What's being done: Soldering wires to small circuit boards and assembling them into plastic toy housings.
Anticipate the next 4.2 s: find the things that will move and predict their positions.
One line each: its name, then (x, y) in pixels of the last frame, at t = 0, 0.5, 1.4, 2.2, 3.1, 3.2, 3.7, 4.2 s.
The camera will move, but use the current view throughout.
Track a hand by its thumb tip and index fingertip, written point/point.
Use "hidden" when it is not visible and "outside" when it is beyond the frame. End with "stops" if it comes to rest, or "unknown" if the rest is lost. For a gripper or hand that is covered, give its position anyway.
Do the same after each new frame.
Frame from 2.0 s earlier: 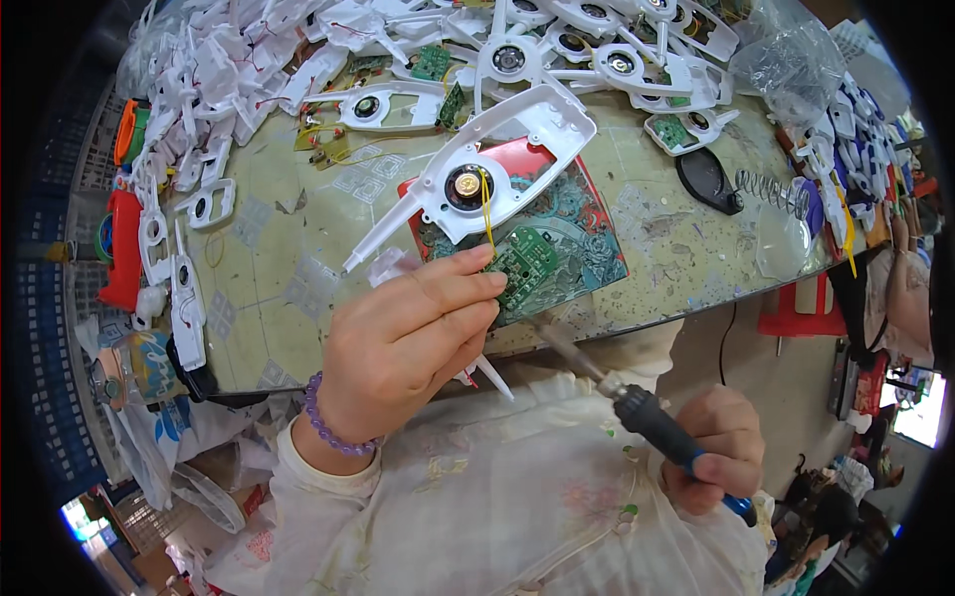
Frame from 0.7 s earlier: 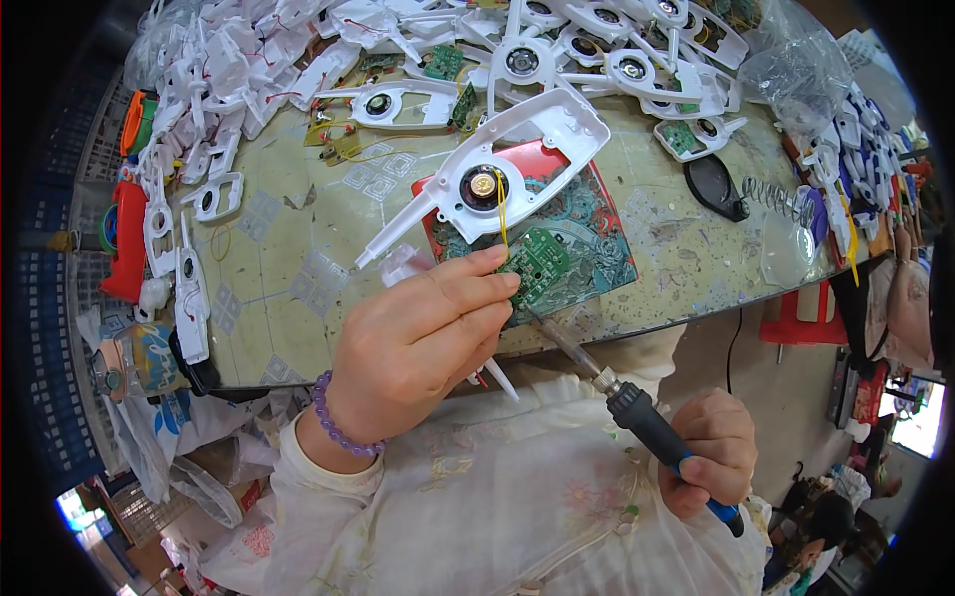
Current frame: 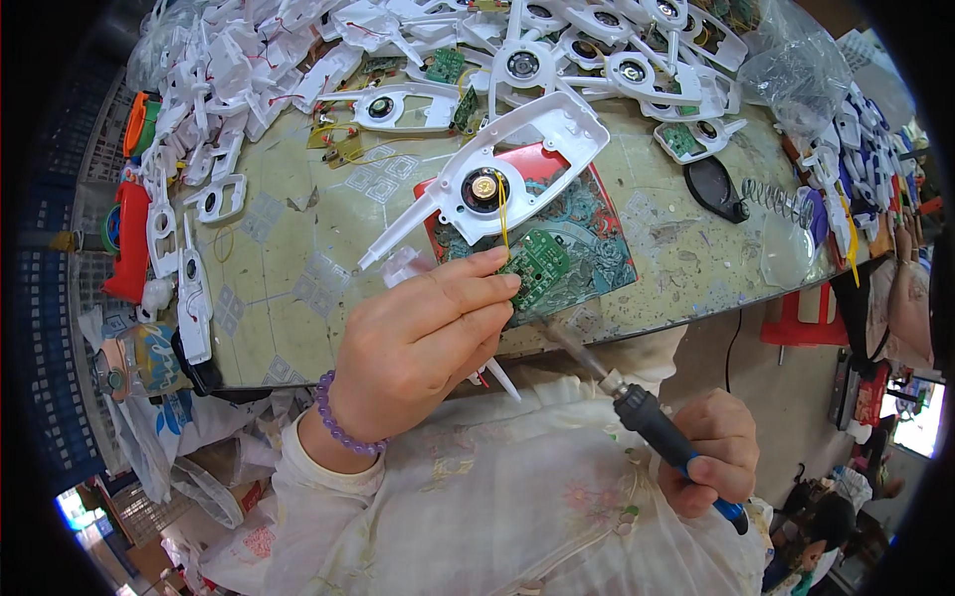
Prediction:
blue and black soldering iron: (645, 416) (632, 238) (559, 236) (550, 235) (547, 228) (546, 227) (554, 207) (708, 257)
small green circuit board: hidden (535, 264) (519, 271) (514, 272) (518, 266) (522, 265) (528, 258) (532, 263)
white back housing with red wire: hidden (434, 302) (466, 349) (464, 359) (489, 362) (489, 361) (481, 358) (492, 354)
right hand: (690, 505)/(692, 465) (590, 367)/(588, 318) (538, 366)/(547, 332) (535, 365)/(547, 328) unknown

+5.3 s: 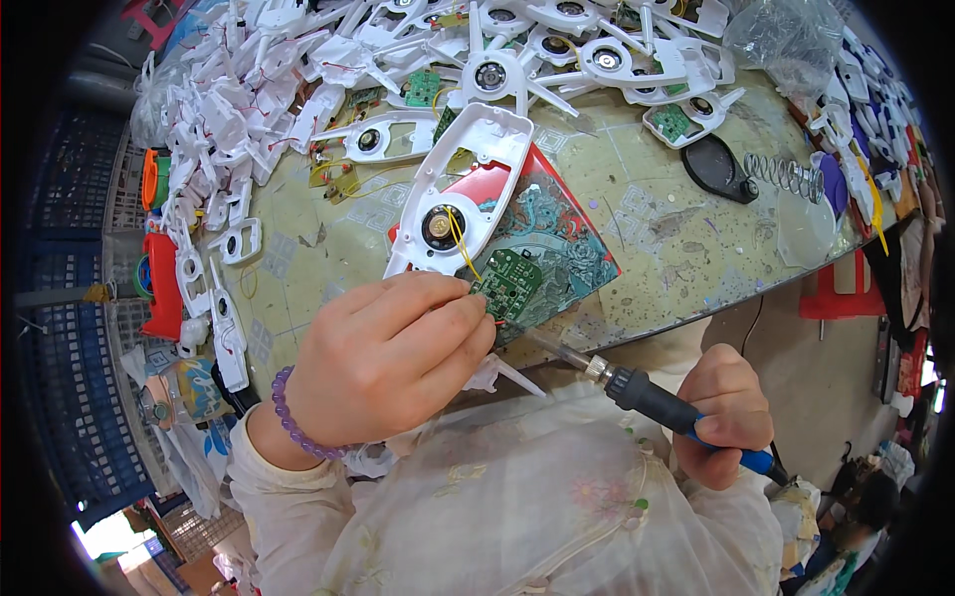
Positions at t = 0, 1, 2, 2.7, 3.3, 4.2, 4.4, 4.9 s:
blue and black soldering iron: (645, 396) (641, 403) (641, 403) (647, 402) (870, 279) (819, 189) stops
white front housing with speaker: (455, 201) (455, 201) (455, 201) (455, 201) (455, 201) (455, 201) (464, 197) (384, 252)
small green circuit board: (507, 283) (508, 283) (509, 284) (509, 283) (508, 279) (511, 279) (507, 282) (387, 318)
white back housing with red wire: (477, 372) (478, 373) (479, 374) (479, 376) (481, 373) (467, 380) (464, 380) (380, 362)
left hand: (460, 338)/(469, 327) (459, 346)/(477, 324) (460, 345)/(477, 324) (459, 349)/(477, 327) (459, 349)/(484, 323) (466, 340)/(482, 321) (463, 346)/(478, 320) (376, 354)/(363, 346)
right hand: (723, 460)/(705, 427) (701, 468)/(697, 442) (703, 471)/(701, 441) (712, 474)/(707, 440) (916, 356)/(901, 317) (608, 203)/(611, 178) (485, 130)/(499, 103) (436, 261)/(422, 208)

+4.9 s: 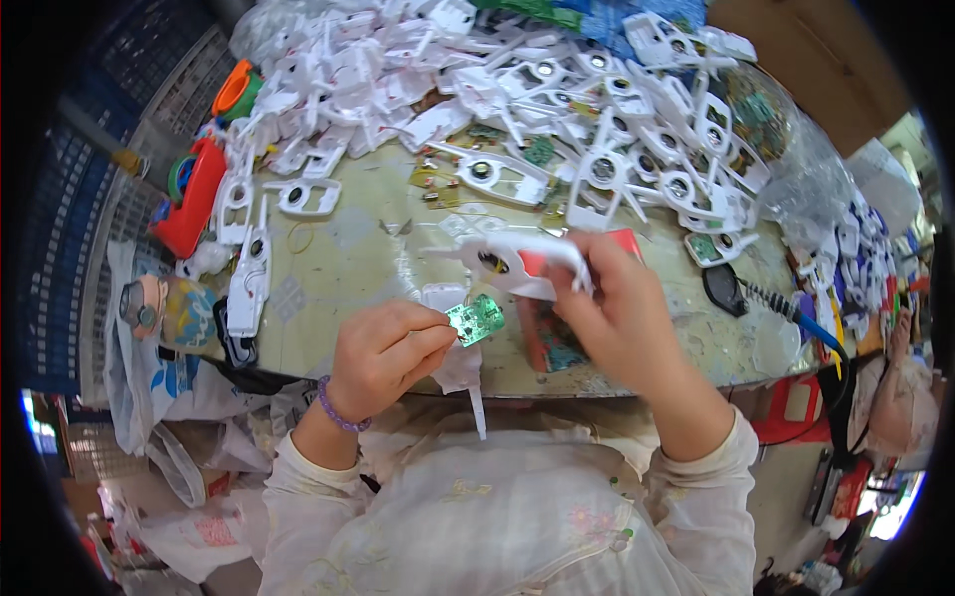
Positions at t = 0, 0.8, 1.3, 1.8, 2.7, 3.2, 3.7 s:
white front housing with speaker: (516, 264) (440, 365) (293, 424) hidden hidden hidden hidden
white back housing with red wire: (454, 355) (449, 393) (290, 454) hidden hidden hidden hidden
short white housing with speaker: (304, 195) (304, 195) (304, 195) (304, 195) (314, 194) (329, 219) (329, 219)
left hand: (446, 348)/(449, 335) (423, 387)/(473, 331) (303, 460)/(310, 393) (359, 419)/(328, 422) (320, 216)/(325, 216) (339, 181)/(330, 177) (263, 222)/(287, 208)
right hand: (555, 286)/(556, 245) (484, 411)/(457, 376) (553, 480)/(541, 474) (523, 467)/(507, 460) (548, 454)/(542, 443) (571, 441)/(564, 433) (552, 404)/(548, 384)

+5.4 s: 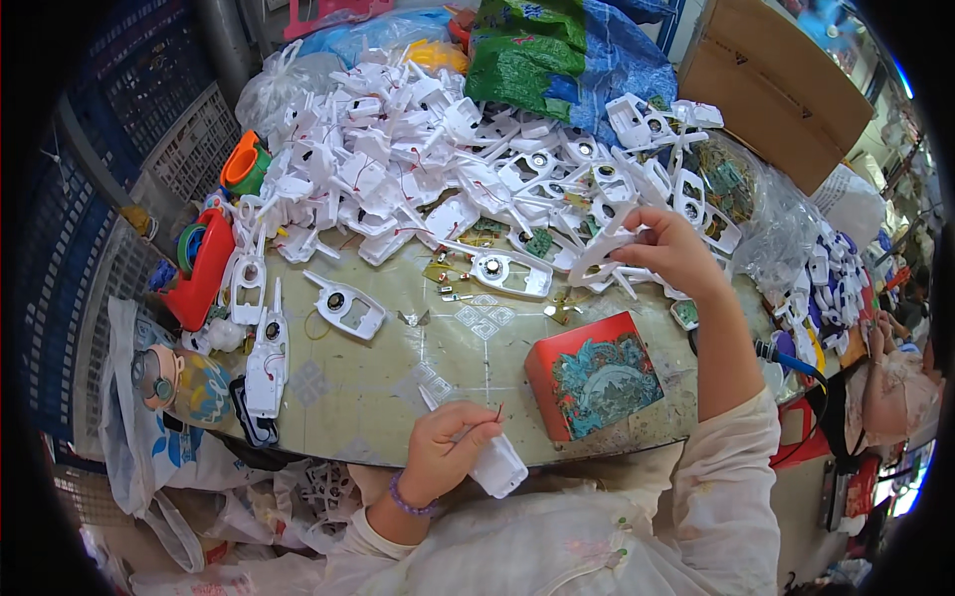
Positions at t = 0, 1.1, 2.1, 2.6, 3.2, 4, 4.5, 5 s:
white front housing with speaker: (607, 244) (596, 328) stops
small green circuit board: hidden (564, 412) (598, 392) (601, 397) (601, 397) (601, 397) (597, 400) (593, 396)
white back housing with red wire: (485, 454) (547, 460) (536, 451) (542, 456) (550, 460) (535, 461) (544, 442) (551, 451)
left hand: (496, 430)/(496, 423) (553, 449)/(557, 438) (532, 444)/(530, 429) (551, 450)/(554, 434) (549, 444)/(550, 431) (555, 453)/(565, 437) (554, 435)/(567, 418) (556, 438)/(573, 427)
right hand: (617, 260)/(618, 242) (612, 440)/(617, 421) (606, 398)/(615, 383) (583, 441)/(585, 416) (578, 448)/(589, 434) (582, 448)/(595, 436) (596, 420)/(612, 382) (596, 418)/(603, 381)

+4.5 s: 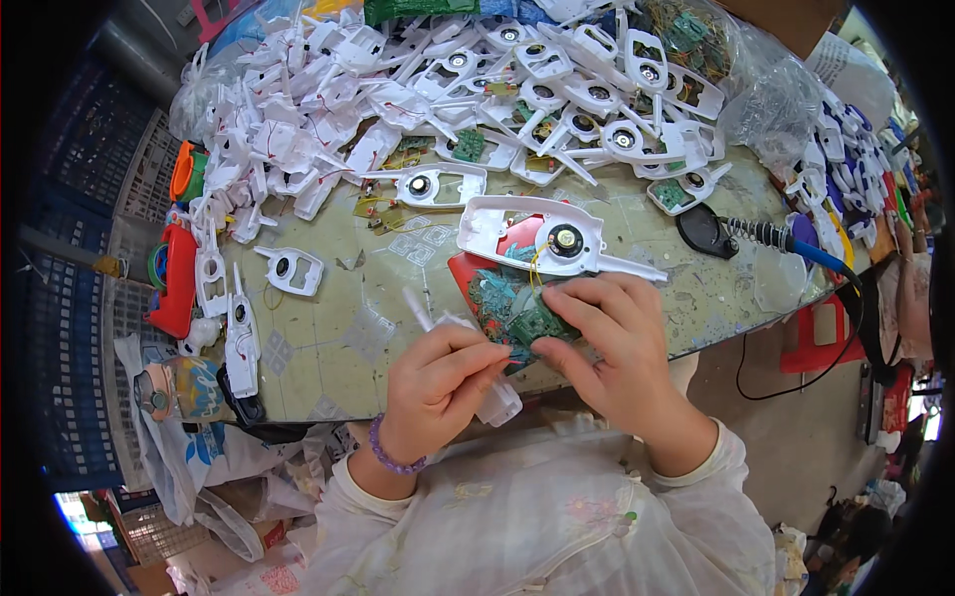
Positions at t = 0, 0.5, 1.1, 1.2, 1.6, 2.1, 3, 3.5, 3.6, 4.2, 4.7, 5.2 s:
blue and black soldering iron: (792, 244) (792, 244) (792, 244) (792, 244) (792, 244) (797, 247) (812, 387) (628, 428) stops
white back housing with red wire: (480, 380) (489, 391) (502, 403) (508, 405) (514, 416) (485, 380) (491, 387) stops
left hand: (497, 368)/(503, 349) (499, 373)/(508, 359) (503, 387)/(510, 375) (506, 394)/(511, 381) (502, 401)/(507, 385) (496, 363)/(495, 350) (488, 364)/(493, 354) stops
right hand: (546, 346)/(553, 297) (546, 343)/(539, 296) (545, 394)/(547, 371) (535, 399)/(542, 377) (526, 403)/(539, 379) (826, 273)/(831, 272) (860, 456)/(855, 429) (694, 508)/(686, 469) (682, 513)/(682, 471) (674, 510)/(673, 469) (677, 510)/(671, 474) (668, 520)/(677, 476)

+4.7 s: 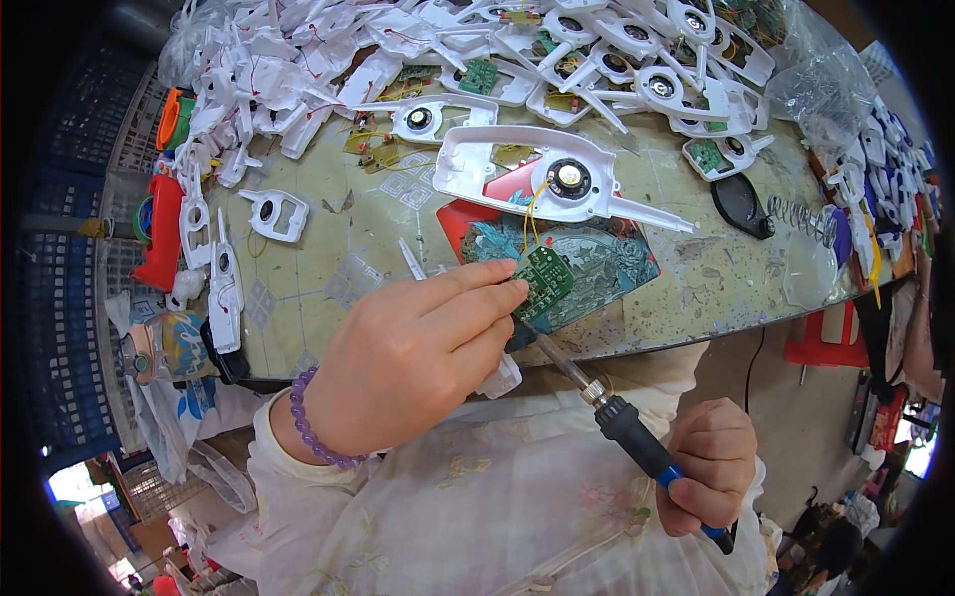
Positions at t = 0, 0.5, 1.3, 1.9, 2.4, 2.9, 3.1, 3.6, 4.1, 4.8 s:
blue and black soldering iron: (627, 429) (634, 430) (576, 228) (573, 233) (565, 237) (582, 236) (701, 260) (679, 394) (671, 390) (670, 395)
white back housing with red wire: (489, 368) (487, 367) (483, 365) (475, 332) (486, 368) (486, 361) (488, 363) stops
right hand: (677, 527)/(678, 486) (665, 534)/(683, 489) (542, 364)/(550, 334) (543, 356)/(554, 322) (535, 354)/(539, 320) (537, 360)/(548, 320) (665, 448)/(677, 362) (764, 457)/(734, 426) (753, 450)/(722, 418) (748, 455)/(719, 426)

